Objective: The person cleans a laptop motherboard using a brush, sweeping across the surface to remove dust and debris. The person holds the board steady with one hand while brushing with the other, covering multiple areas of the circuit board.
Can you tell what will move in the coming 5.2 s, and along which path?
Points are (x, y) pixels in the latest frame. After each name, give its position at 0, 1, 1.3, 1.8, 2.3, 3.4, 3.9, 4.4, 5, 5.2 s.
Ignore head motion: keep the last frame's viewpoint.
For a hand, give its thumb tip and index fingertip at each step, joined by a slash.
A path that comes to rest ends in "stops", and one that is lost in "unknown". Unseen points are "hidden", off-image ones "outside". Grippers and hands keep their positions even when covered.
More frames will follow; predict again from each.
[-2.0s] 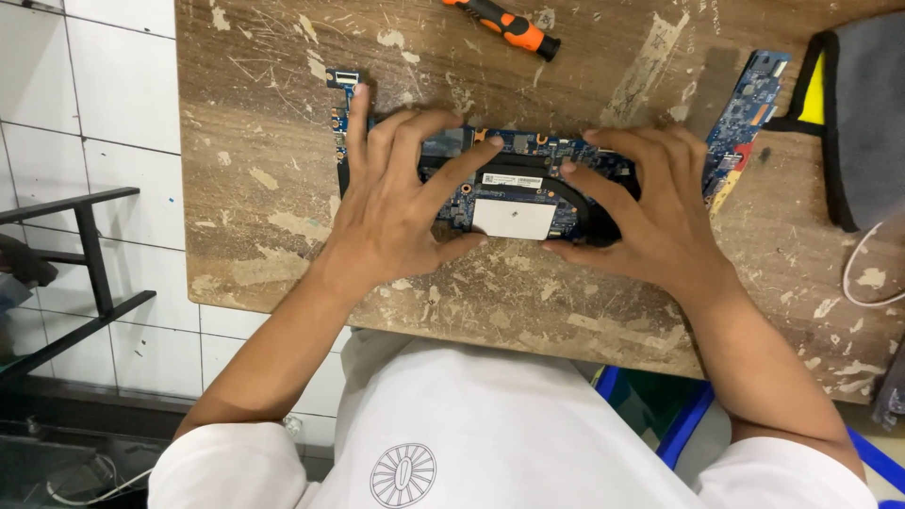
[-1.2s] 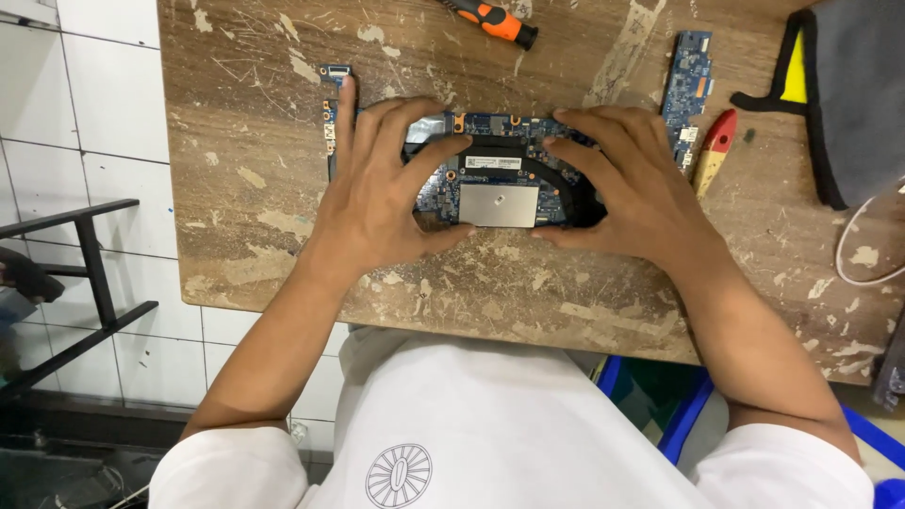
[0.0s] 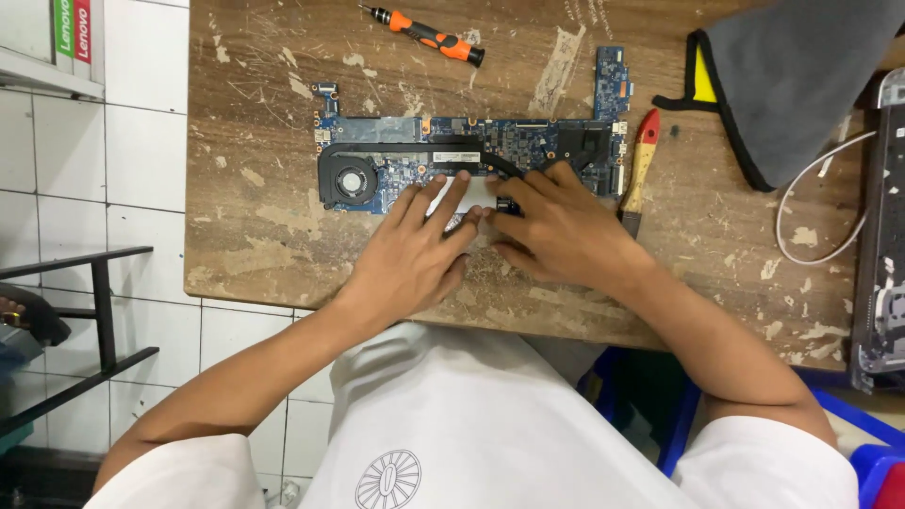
small brush with red-tipped wooden handle: (639, 173) (639, 173) (639, 173) (634, 175) (668, 166) (551, 195) (536, 205) (475, 171) (443, 162) (501, 148)
left hand: (466, 260)/(478, 217) (476, 252)/(478, 214) (470, 255)/(475, 214) (468, 261)/(494, 204) (464, 260)/(491, 209) (471, 261)/(482, 201) (471, 259)/(484, 200) (489, 267)/(484, 208) (501, 269)/(479, 211) (492, 271)/(479, 205)
right hand: (492, 244)/(499, 229) (496, 249)/(496, 232) (494, 267)/(492, 258) (605, 219)/(632, 196) (634, 202)/(654, 176) (522, 192)/(517, 186) (512, 207)/(511, 218) (456, 181)/(445, 179) (426, 174)/(424, 177) (493, 162)/(490, 171)

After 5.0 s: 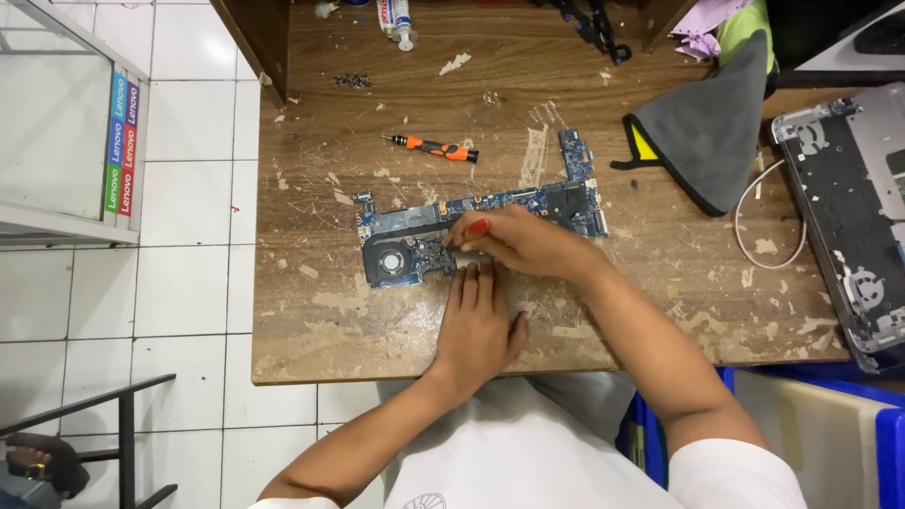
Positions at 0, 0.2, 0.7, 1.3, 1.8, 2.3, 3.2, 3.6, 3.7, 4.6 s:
small brush with red-tipped wooden handle: (465, 236) (507, 220) (502, 213) (497, 217) (506, 221) (448, 266) (454, 253) (451, 259) (449, 262) (463, 243)
left hand: (525, 317)/(497, 272) (518, 320)/(498, 265) (518, 320)/(500, 266) (521, 317)/(500, 265) (519, 315)/(502, 267) (428, 270)/(420, 259) stops
right hand: (459, 243)/(456, 246) (505, 228)/(504, 235) (504, 224)/(500, 220) (505, 226)/(513, 226) (511, 234)/(515, 230) (451, 287)/(448, 275) (451, 274)/(446, 262) (450, 261)/(451, 251) (451, 266)/(452, 257) (451, 253)/(457, 249)

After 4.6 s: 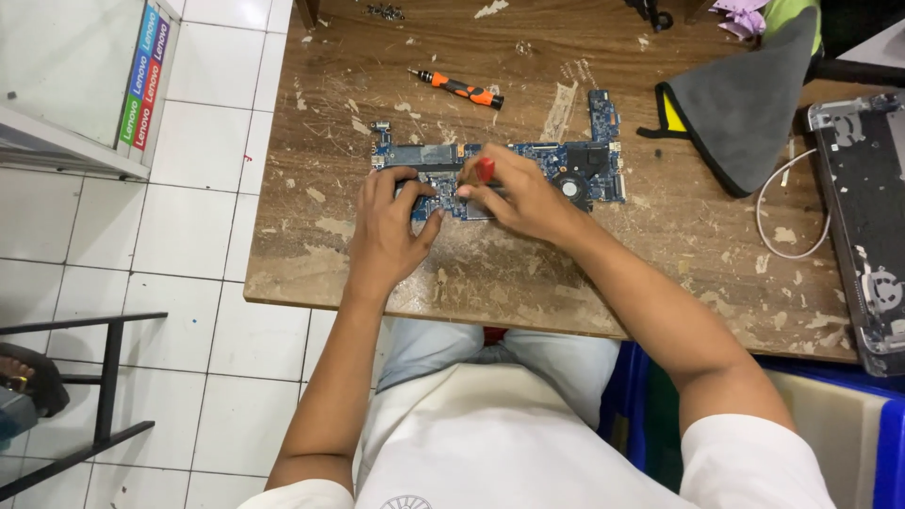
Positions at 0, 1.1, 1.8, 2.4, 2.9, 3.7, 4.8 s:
small brush with red-tipped wooden handle: (474, 175) (470, 170) (476, 173) (486, 168) (491, 168) (482, 190) (531, 192)
left hand: (438, 214)/(428, 198) (410, 216)/(411, 166) (407, 213)/(421, 176) (411, 216)/(432, 191) stops
right hand: (460, 188)/(467, 185) (448, 182)/(460, 176) (461, 184)/(465, 180) (469, 175)/(475, 169) (471, 172)/(481, 174) (462, 204)/(474, 205) (516, 213)/(513, 213)

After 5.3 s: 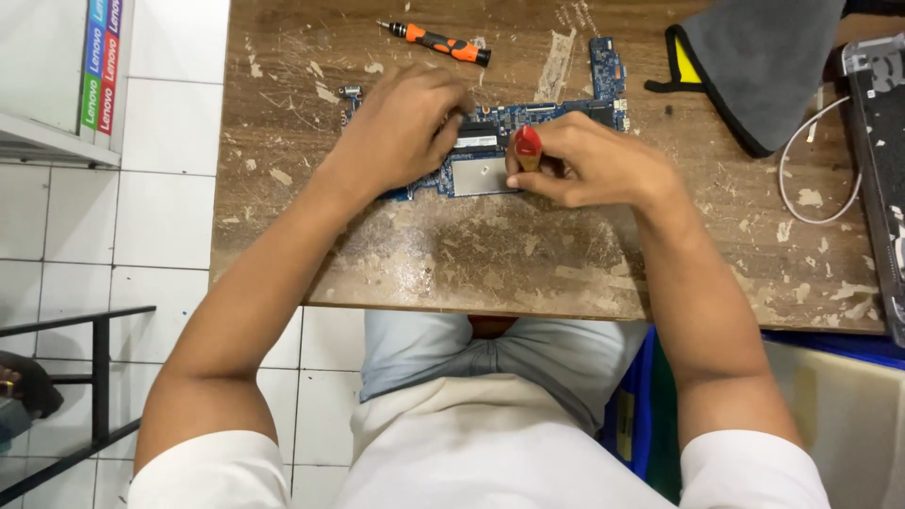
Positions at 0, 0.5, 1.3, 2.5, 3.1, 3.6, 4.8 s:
small brush with red-tipped wooden handle: (526, 160) (554, 119) (535, 119) (551, 82) (553, 81) (563, 101) (553, 81)
left hand: (451, 117)/(463, 116) (481, 184)/(490, 124) (456, 201)/(497, 88) (457, 204)/(495, 124) (457, 206)/(482, 110) (455, 200)/(478, 119) (457, 205)/(477, 129)
right hand: (513, 181)/(517, 184) (519, 147)/(519, 142) (517, 138)/(515, 129) (523, 99)/(523, 95) (527, 94)/(531, 90) (538, 128)/(539, 115) (526, 96)/(522, 88)

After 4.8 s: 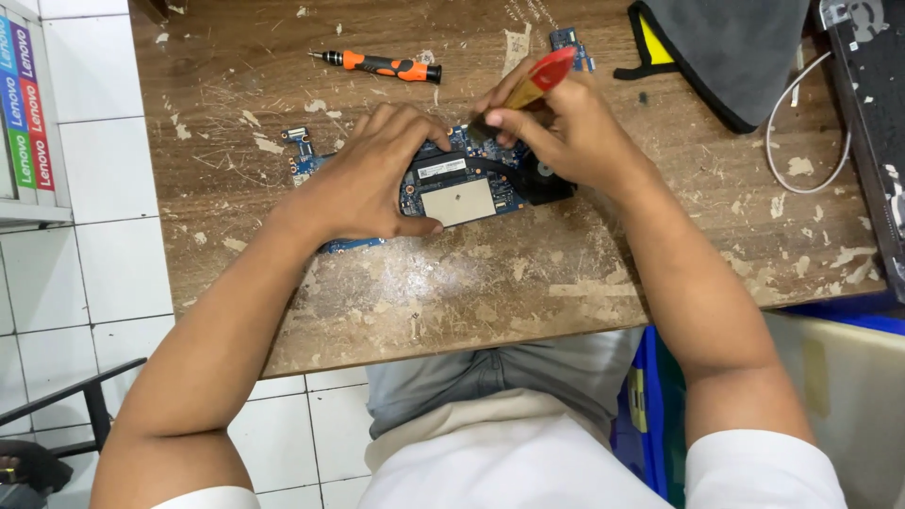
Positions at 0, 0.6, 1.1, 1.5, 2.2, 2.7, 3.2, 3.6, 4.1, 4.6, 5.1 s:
small brush with red-tipped wooden handle: (519, 96) (564, 63) (559, 70) (591, 61) (578, 92) (606, 19) (624, 17) (619, 27) (622, 8) (635, 3) (624, 30)
right hand: (491, 117)/(485, 107) (532, 83)/(539, 77) (533, 96)/(534, 92) (563, 79)/(575, 72) (549, 118)/(547, 111) (611, 13)/(620, 5) (620, 0)/(633, 4) (587, 38)/(608, 32) (587, 14)/(597, 13) (608, 6)/(618, 18) (593, 55)/(594, 53)

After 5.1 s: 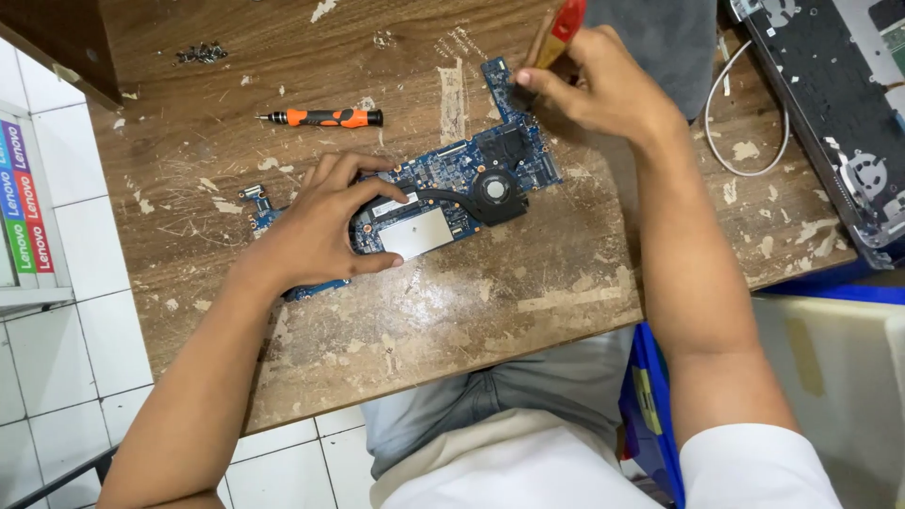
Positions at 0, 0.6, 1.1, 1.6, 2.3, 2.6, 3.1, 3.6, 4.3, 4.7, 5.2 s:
small brush with red-tipped wooden handle: (544, 54) (562, 69) (573, 68) (581, 90) (577, 145) (581, 135) (577, 149) (574, 154) (583, 151) (558, 144) (593, 121)
right hand: (520, 80)/(522, 78) (539, 97)/(538, 92) (552, 98)/(558, 93) (559, 126)/(555, 117) (547, 185)/(578, 157) (544, 166)/(581, 148) (540, 187)/(569, 167) (541, 188)/(572, 165) (553, 184)/(580, 160) (523, 173)/(559, 153) (578, 137)/(613, 133)

